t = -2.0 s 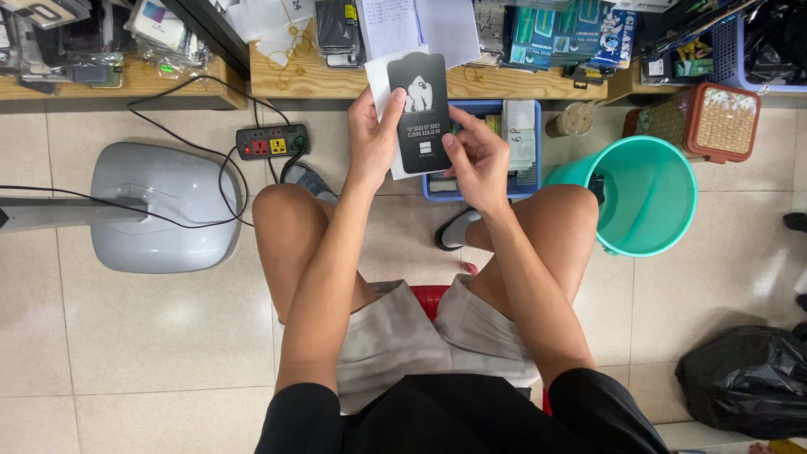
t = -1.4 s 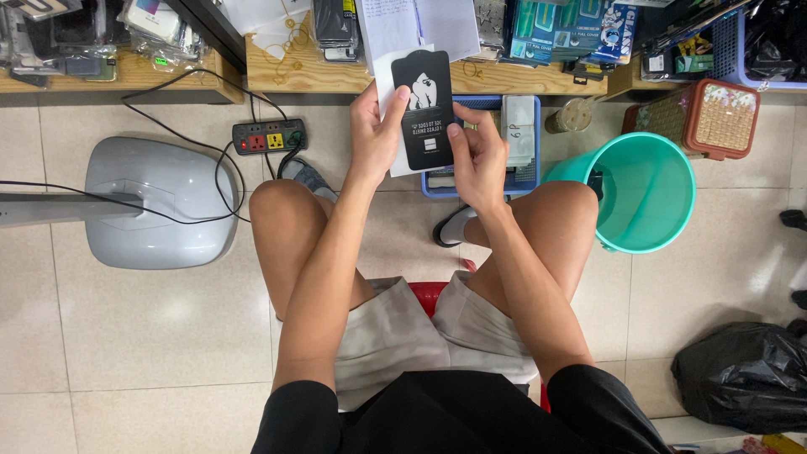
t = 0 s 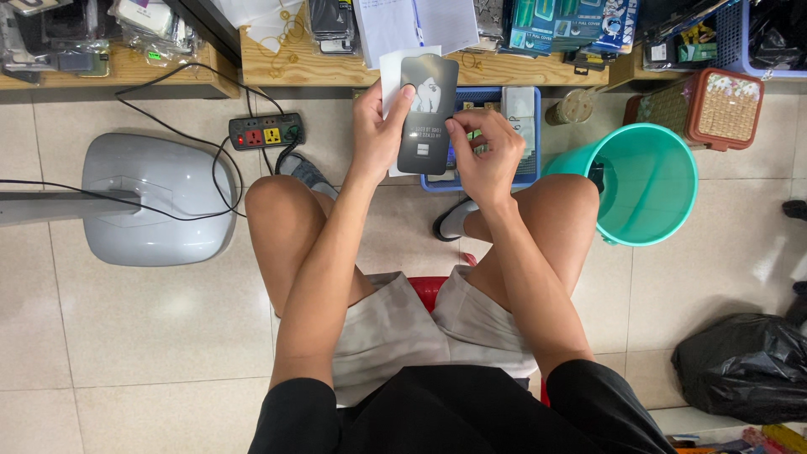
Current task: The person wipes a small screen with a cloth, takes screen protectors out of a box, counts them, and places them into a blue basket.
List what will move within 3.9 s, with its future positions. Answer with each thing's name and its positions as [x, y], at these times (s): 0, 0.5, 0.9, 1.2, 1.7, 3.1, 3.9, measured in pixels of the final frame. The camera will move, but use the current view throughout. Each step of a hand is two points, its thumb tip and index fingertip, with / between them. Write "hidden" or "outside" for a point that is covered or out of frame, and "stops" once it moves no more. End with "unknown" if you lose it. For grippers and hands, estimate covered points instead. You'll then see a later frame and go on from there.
black screen protector with gorilla print: [427, 113] [429, 111] [443, 135] [440, 124] [466, 104] [495, 88] [478, 98]
white protector sleeve: [391, 81] [389, 77] [421, 98] [407, 93] [420, 119] [458, 166] [448, 160]
left hand: [409, 86]/[411, 101] [411, 86]/[410, 100] [441, 105]/[434, 125] [425, 99]/[423, 112] [419, 91]/[423, 88] [463, 145]/[458, 153] [464, 141]/[461, 143]
right hand: [455, 120]/[451, 124] [455, 119]/[453, 123] [484, 100]/[486, 112] [491, 98]/[487, 94] [446, 118]/[486, 73] [529, 107]/[484, 67] [536, 106]/[501, 76]

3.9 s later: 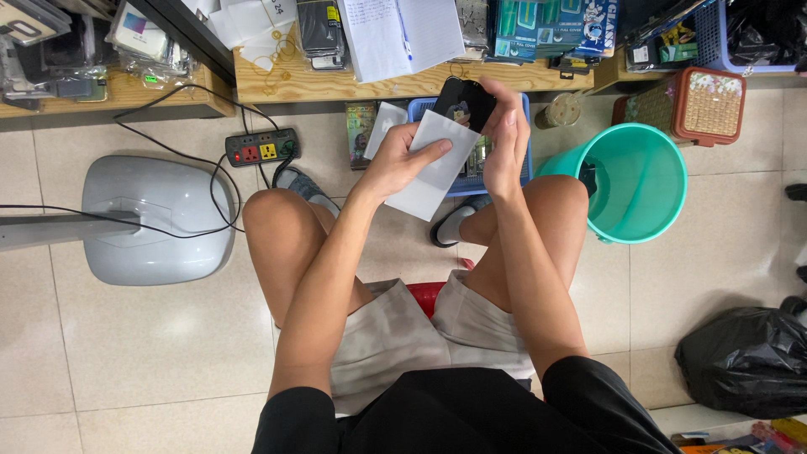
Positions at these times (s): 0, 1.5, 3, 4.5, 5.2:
white protector sleeve: [431, 165] [444, 126] [466, 140] stops
white protector sleeve: [385, 126] [385, 126] [383, 120] [412, 134] [383, 127]
left hand: [452, 148]/[449, 150] [370, 83]/[366, 76] [456, 138]/[457, 130] [433, 111]/[429, 122] [400, 93]/[399, 105]
right hand: [518, 111]/[484, 84] [456, 138]/[455, 142] [369, 148]/[402, 140] [411, 178]/[406, 174] [412, 182]/[412, 183]

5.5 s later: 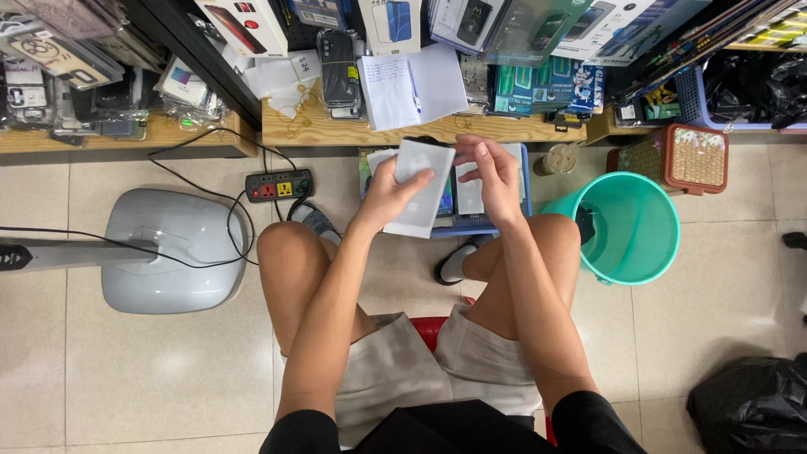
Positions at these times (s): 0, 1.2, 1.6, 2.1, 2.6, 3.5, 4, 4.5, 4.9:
black screen protector with gorilla print: [429, 141] [478, 145] [520, 142] [449, 171] [440, 163] [440, 165] [439, 165] [440, 165] [452, 152]
white protector sleeve: [419, 189] [475, 211] [453, 209] [418, 150] [411, 141] [405, 136] [404, 139] [407, 140] [414, 152]
left hand: [439, 171]/[432, 171] [462, 198]/[455, 201] [449, 182]/[453, 195] [420, 147]/[425, 159] [418, 142]/[419, 157] [417, 147]/[420, 159] [415, 144]/[417, 160] [417, 146]/[421, 160] [391, 141]/[410, 140]
right hand: [480, 143]/[459, 137] [481, 162]/[466, 135] [560, 136]/[525, 108] [479, 162]/[439, 158] [467, 156]/[416, 167] [468, 157]/[420, 168] [467, 160]/[418, 174] [466, 162]/[422, 173] [473, 166]/[446, 153]

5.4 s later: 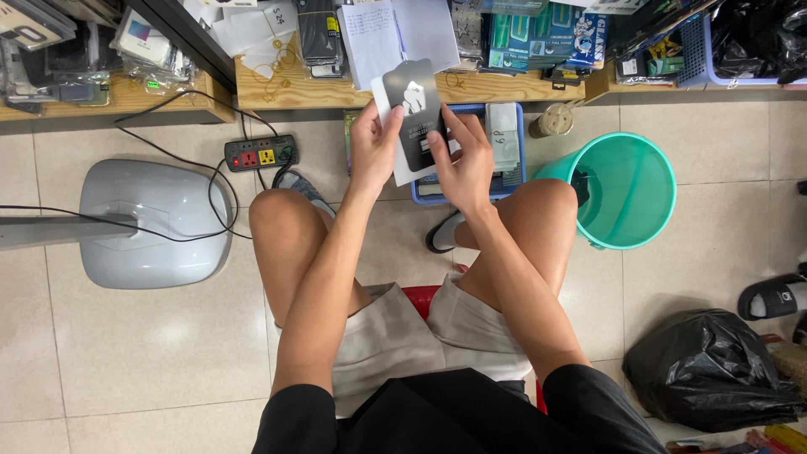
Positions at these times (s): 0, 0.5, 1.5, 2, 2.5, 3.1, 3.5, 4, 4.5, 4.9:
black screen protector with gorilla print: [417, 115] [412, 114] [411, 112] [411, 114] [444, 113] [519, 93] [489, 100] [473, 103] [466, 106] hidden
white protector sleeve: [392, 126] [376, 109] [369, 101] [369, 97] [409, 135] [441, 160] [446, 176] [442, 163] [433, 162] [434, 156]
left hand: [401, 105]/[405, 115] [393, 101]/[387, 122] [392, 101]/[389, 117] [393, 102]/[389, 117] [411, 113]/[411, 105] [444, 148]/[436, 159] [450, 160]/[450, 166] [443, 148]/[439, 155] [436, 140]/[440, 138] [439, 138]/[439, 140]
right hand: [434, 131]/[445, 106] [442, 134]/[439, 109] [439, 136]/[438, 111] [439, 135]/[438, 113] [427, 138]/[468, 90] [542, 110]/[520, 83] [513, 114]/[492, 96] [537, 116]/[518, 74] [504, 126]/[503, 85] [482, 122]/[444, 125]

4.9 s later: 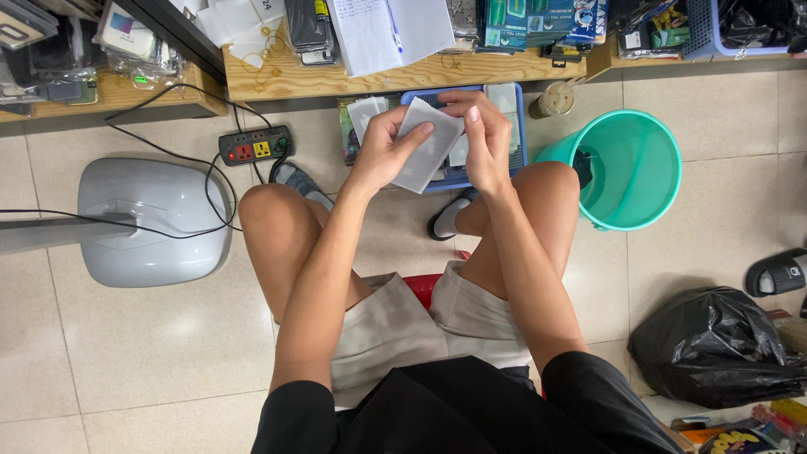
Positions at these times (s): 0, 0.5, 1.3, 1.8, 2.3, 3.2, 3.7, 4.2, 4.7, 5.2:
white protector sleeve: [425, 146] [405, 115] [456, 132] [462, 122] [460, 133] stops
white protector sleeve: [364, 117] [364, 117] [364, 117] [364, 117] [364, 117] [369, 117] [371, 118] [352, 85] [387, 124] [380, 117]
left hand: [433, 125]/[434, 128] [389, 100]/[385, 87] [409, 114]/[395, 101] [444, 125]/[441, 119] [439, 136]/[440, 128] [437, 144]/[436, 134] [442, 143]/[441, 131] [393, 94]/[376, 72] [379, 79]/[392, 73] [376, 83]/[343, 56]
right hand: [477, 107]/[438, 112] [404, 137]/[432, 91] [443, 154]/[463, 136] [450, 145]/[469, 127] [372, 134]/[384, 122] [367, 147]/[391, 125] [367, 150]/[383, 134] [342, 127]/[372, 109] [387, 196]/[397, 107] [393, 173]/[403, 103]

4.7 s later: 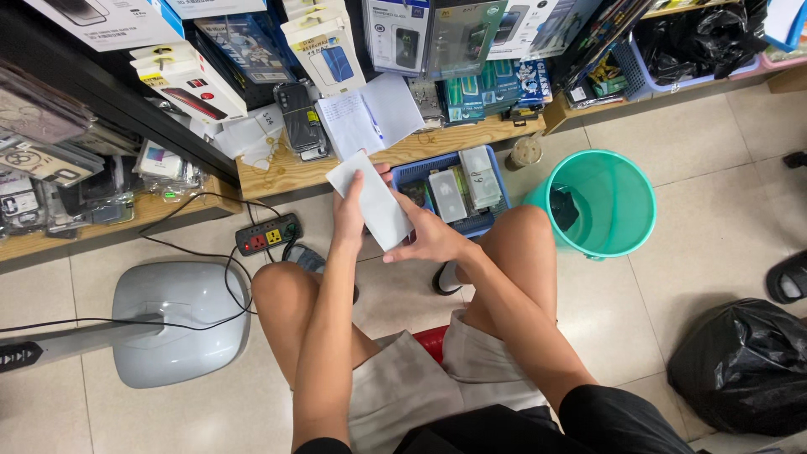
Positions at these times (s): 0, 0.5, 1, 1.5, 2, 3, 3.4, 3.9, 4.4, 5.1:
black screen protector with gorilla print: hidden hidden [350, 142] [410, 172] [436, 167] [415, 188] [440, 161] [415, 177] [403, 181] [410, 174]
white protector sleeve: [372, 201] [367, 195] [375, 183] [402, 211] [408, 222] [375, 196] [390, 163] [375, 136] [366, 144] [370, 137]
left hand: [360, 167]/[371, 161] [360, 170]/[331, 154] [375, 162]/[358, 149] [420, 199]/[412, 191] [425, 205]/[420, 209] [374, 173]/[371, 176] [405, 187]/[395, 187] [382, 172]/[394, 183] [380, 175]/[383, 190] [384, 167]/[390, 185]
right hand: [382, 260]/[380, 185] [385, 240]/[383, 181] [391, 223]/[396, 178] [421, 170]/[420, 173] [460, 144]/[457, 151] [432, 163]/[395, 178] [468, 144]/[426, 143] [438, 156]/[401, 168] [429, 158]/[383, 191] [433, 159]/[393, 192]

